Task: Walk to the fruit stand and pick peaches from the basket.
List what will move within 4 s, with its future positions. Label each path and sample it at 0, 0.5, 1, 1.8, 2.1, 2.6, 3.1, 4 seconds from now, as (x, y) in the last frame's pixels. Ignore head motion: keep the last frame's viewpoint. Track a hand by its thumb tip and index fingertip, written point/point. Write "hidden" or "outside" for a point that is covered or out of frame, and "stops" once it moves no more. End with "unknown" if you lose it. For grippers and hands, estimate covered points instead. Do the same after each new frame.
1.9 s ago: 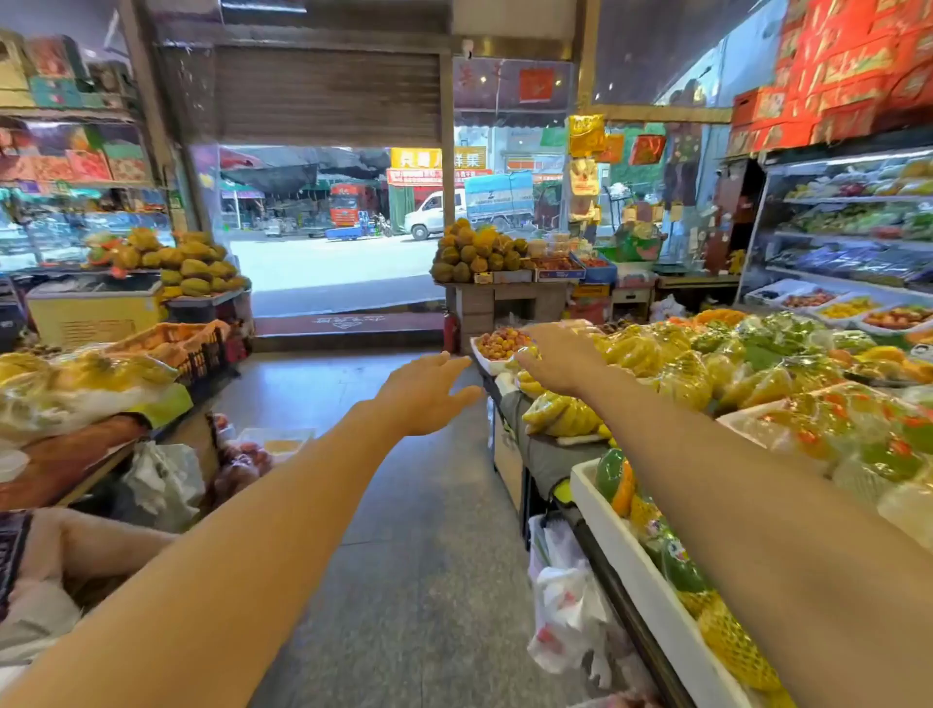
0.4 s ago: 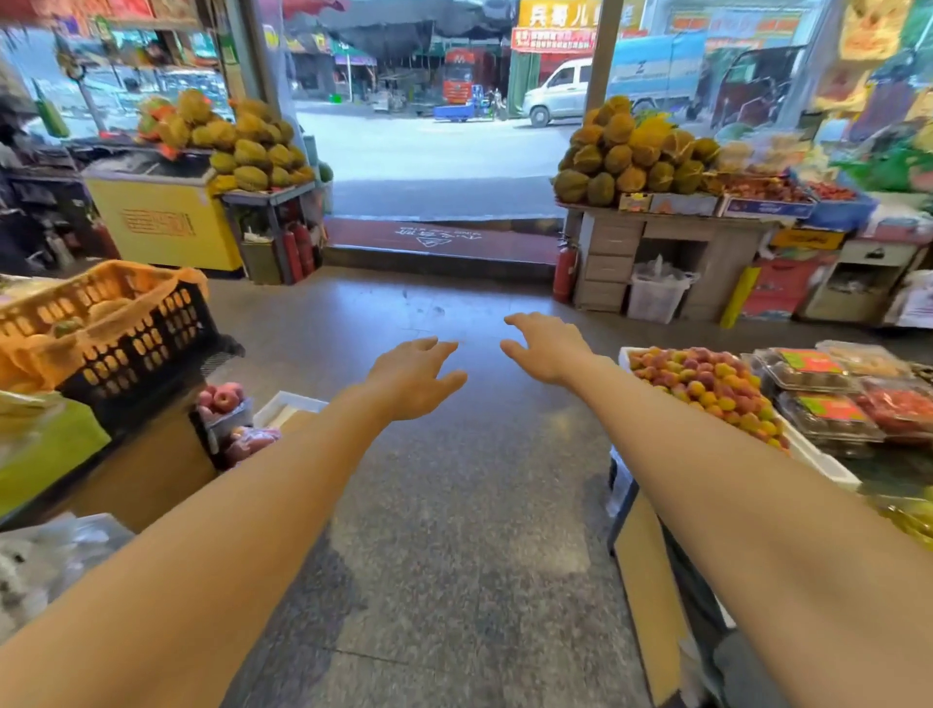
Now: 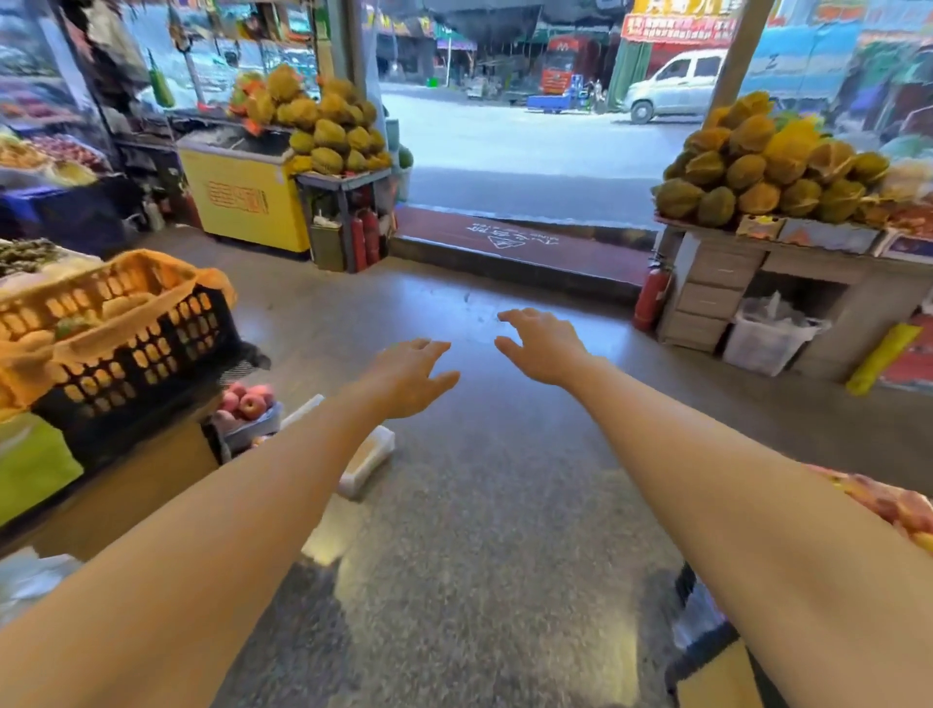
yellow peach with red blush: hidden hidden hidden hidden hidden (113, 301) (117, 305) (142, 294)
left hand: (457, 369)/(446, 336) (410, 257)/(402, 242) (345, 214)/(335, 205) (156, 259)/(137, 258) (122, 283)/(101, 282) (93, 314)/(67, 307) (89, 323)/(73, 314) (103, 308)/(89, 296)
right hand: (499, 335)/(503, 312) (432, 242)/(433, 232) (356, 205)/(355, 198) (162, 246)/(153, 243) (128, 270)/(116, 265) (109, 303)/(95, 299) (116, 313)/(106, 300) (145, 323)/(133, 318)

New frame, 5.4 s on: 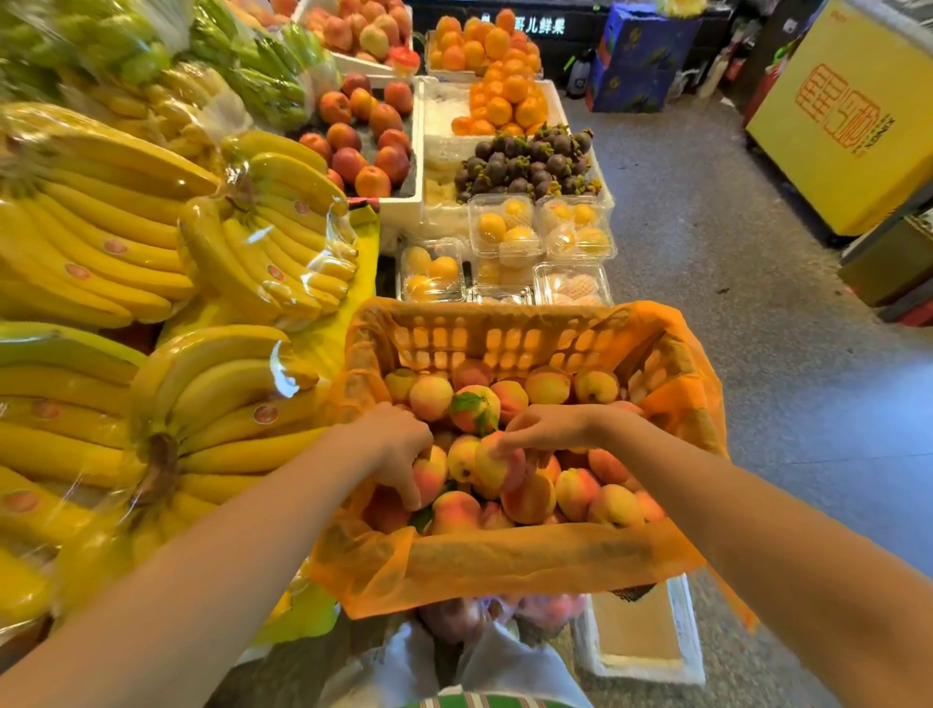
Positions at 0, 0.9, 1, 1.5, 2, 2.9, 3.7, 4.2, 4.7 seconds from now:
red-orange peach with a dark blemish: hidden hidden hidden (578, 426) (578, 426) (571, 425) (508, 391) (434, 373) (444, 379)
yellow peach with dark spots: (472, 460) (472, 460) (472, 460) (472, 460) (472, 460) (472, 460) (472, 460) (469, 456) (505, 445)
pink peach with a yellow patch: (427, 473) (426, 494) stops
red peach with a yellow patch: (499, 463) (405, 437) stops
left hand: (425, 507)/(418, 457) (374, 409)/(371, 350) (373, 407)/(372, 355) (516, 394)/(517, 371) (530, 415)/(532, 387) (517, 411)/(526, 381) (503, 412)/(517, 384) (440, 369)/(441, 387) (455, 375)/(469, 374)
right hand: (484, 445)/(507, 466) (408, 449)/(393, 411) (402, 453)/(396, 410) (587, 413)/(591, 380) (585, 430)/(621, 403) (556, 439)/(602, 413) (499, 421)/(512, 369) (447, 467)/(493, 470) (493, 422)/(503, 437)

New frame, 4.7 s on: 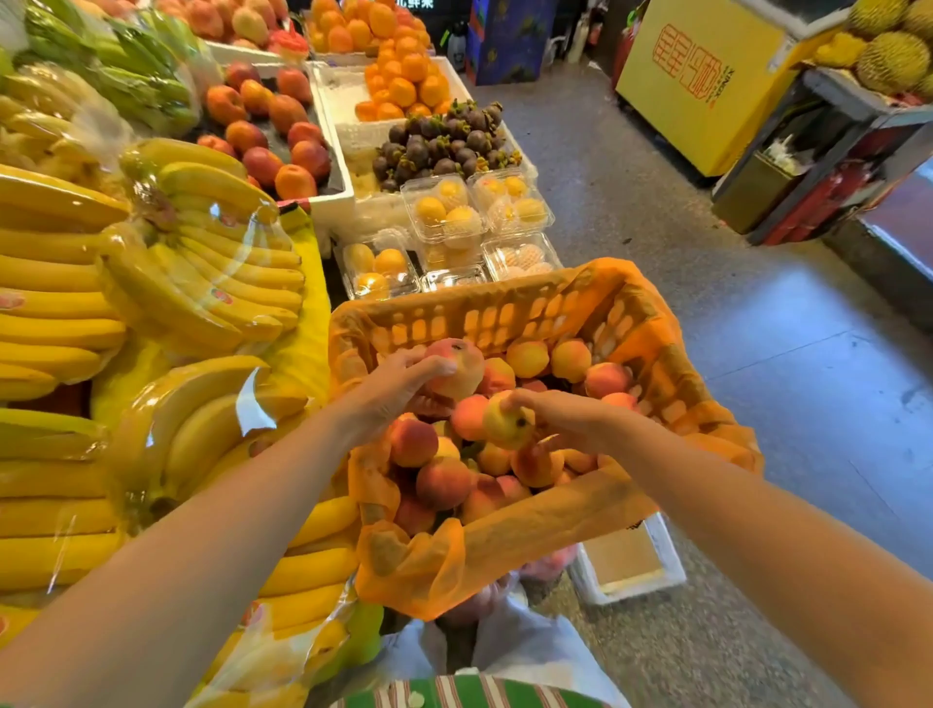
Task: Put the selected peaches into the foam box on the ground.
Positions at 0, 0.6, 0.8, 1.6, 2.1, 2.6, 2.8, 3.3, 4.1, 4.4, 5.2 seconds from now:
red-orange peach with a dark blemish: (452, 368) (687, 365) (917, 413) (695, 533) (607, 549) (602, 552) stops
yellow peach with dark spots: (509, 419) (739, 370) (917, 418) (711, 543) (616, 554) (610, 556) (625, 553) stops
left hand: (464, 362)/(470, 359) (695, 370)/(695, 350) outside/(919, 407) (717, 553)/(702, 528) (617, 562)/(607, 542) (610, 560)/(604, 540) (641, 553)/(635, 546) (831, 532)/(838, 530) (506, 423)/(502, 403) (512, 437)/(513, 404) (543, 344)/(543, 377)
right hand: (498, 400)/(504, 412) (765, 396)/(729, 352) outside/(898, 402) (732, 546)/(734, 534) (626, 556)/(631, 543) (629, 557)/(629, 542) (657, 554)/(653, 547) (847, 513)/(834, 513) (594, 410)/(596, 376) (603, 411)/(609, 382) (561, 352)/(561, 379)

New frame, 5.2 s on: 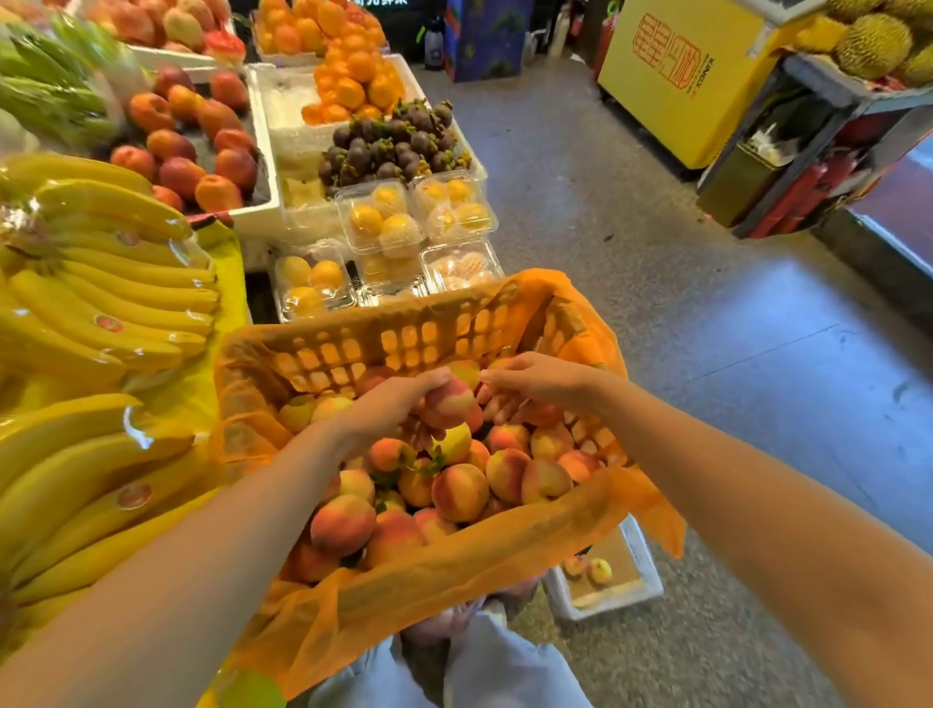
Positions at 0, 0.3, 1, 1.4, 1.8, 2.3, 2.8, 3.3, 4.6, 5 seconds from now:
pink and yellow peach: (545, 482) (543, 484) (429, 391) (395, 414) (396, 398) (507, 382) (772, 449) (792, 548) (588, 548) (588, 548)
rosy red peach: (446, 401) (419, 406) (337, 413) (334, 420) (314, 420) (290, 420) stops
left hand: (451, 371)/(458, 405) (429, 368)/(428, 411) (347, 428)/(349, 385) (310, 439)/(313, 386) (397, 411)/(403, 366) (474, 419)/(479, 391) (680, 466)/(652, 428) (735, 551)/(730, 544) (588, 553)/(581, 549) (664, 592)/(663, 592)
right hand: (477, 377)/(482, 404) (525, 497)/(542, 461) (424, 355)/(425, 408) (395, 383)/(396, 417) (411, 372)/(395, 398) (511, 380)/(494, 378) (776, 446)/(736, 412) (784, 548)/(778, 529) (615, 556)/(620, 542) (686, 578)/(678, 570)

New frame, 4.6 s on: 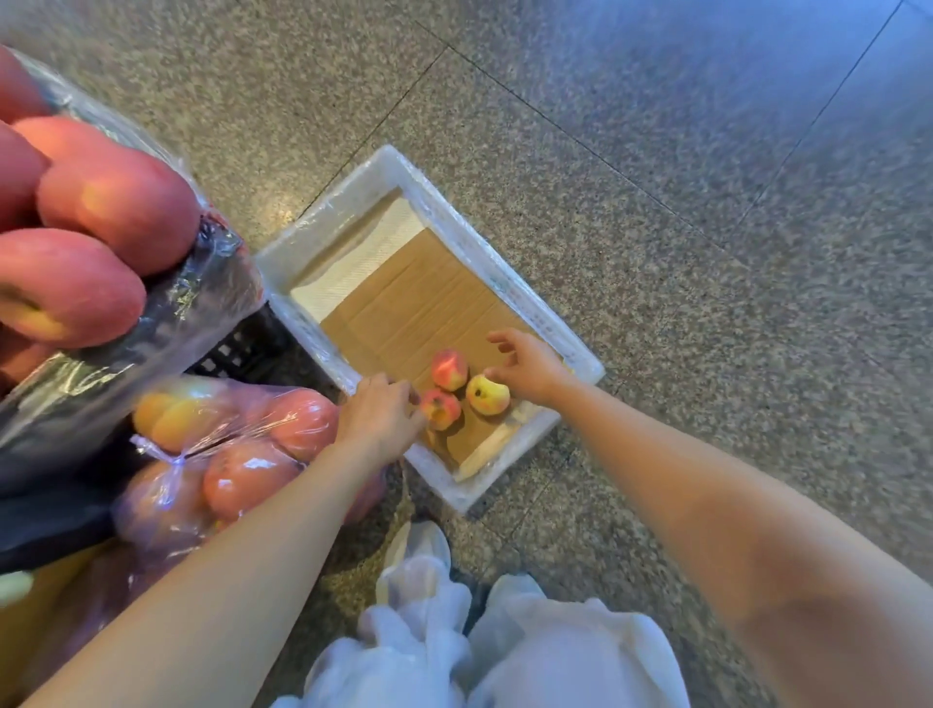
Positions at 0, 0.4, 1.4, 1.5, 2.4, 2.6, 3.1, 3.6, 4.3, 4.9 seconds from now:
left hand: (421, 404)/(414, 398) (476, 691)/(498, 624) unknown
right hand: (485, 372)/(491, 337) (591, 487)/(552, 448) unknown

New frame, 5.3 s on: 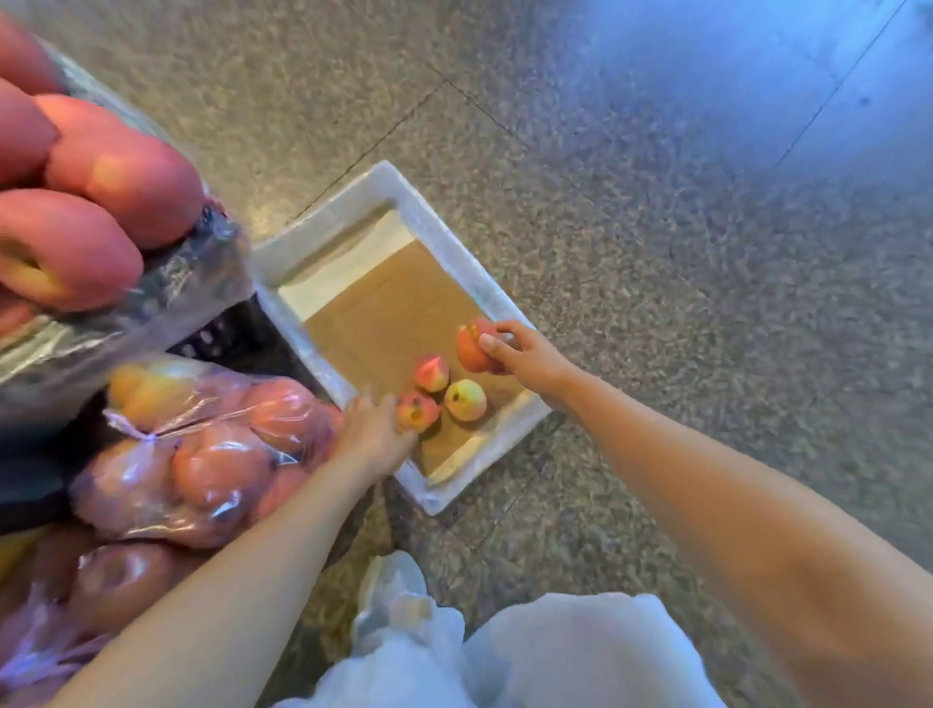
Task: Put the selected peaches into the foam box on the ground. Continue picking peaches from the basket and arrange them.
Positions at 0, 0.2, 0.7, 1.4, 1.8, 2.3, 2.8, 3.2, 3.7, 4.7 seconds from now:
orange-red peach: (480, 346) (472, 340) (466, 355) (463, 360) (463, 360) (463, 360) (463, 360) (463, 360) (463, 360) hidden
left hand: (412, 428)/(395, 398) (403, 393)/(372, 374) (398, 395)/(367, 369) unknown

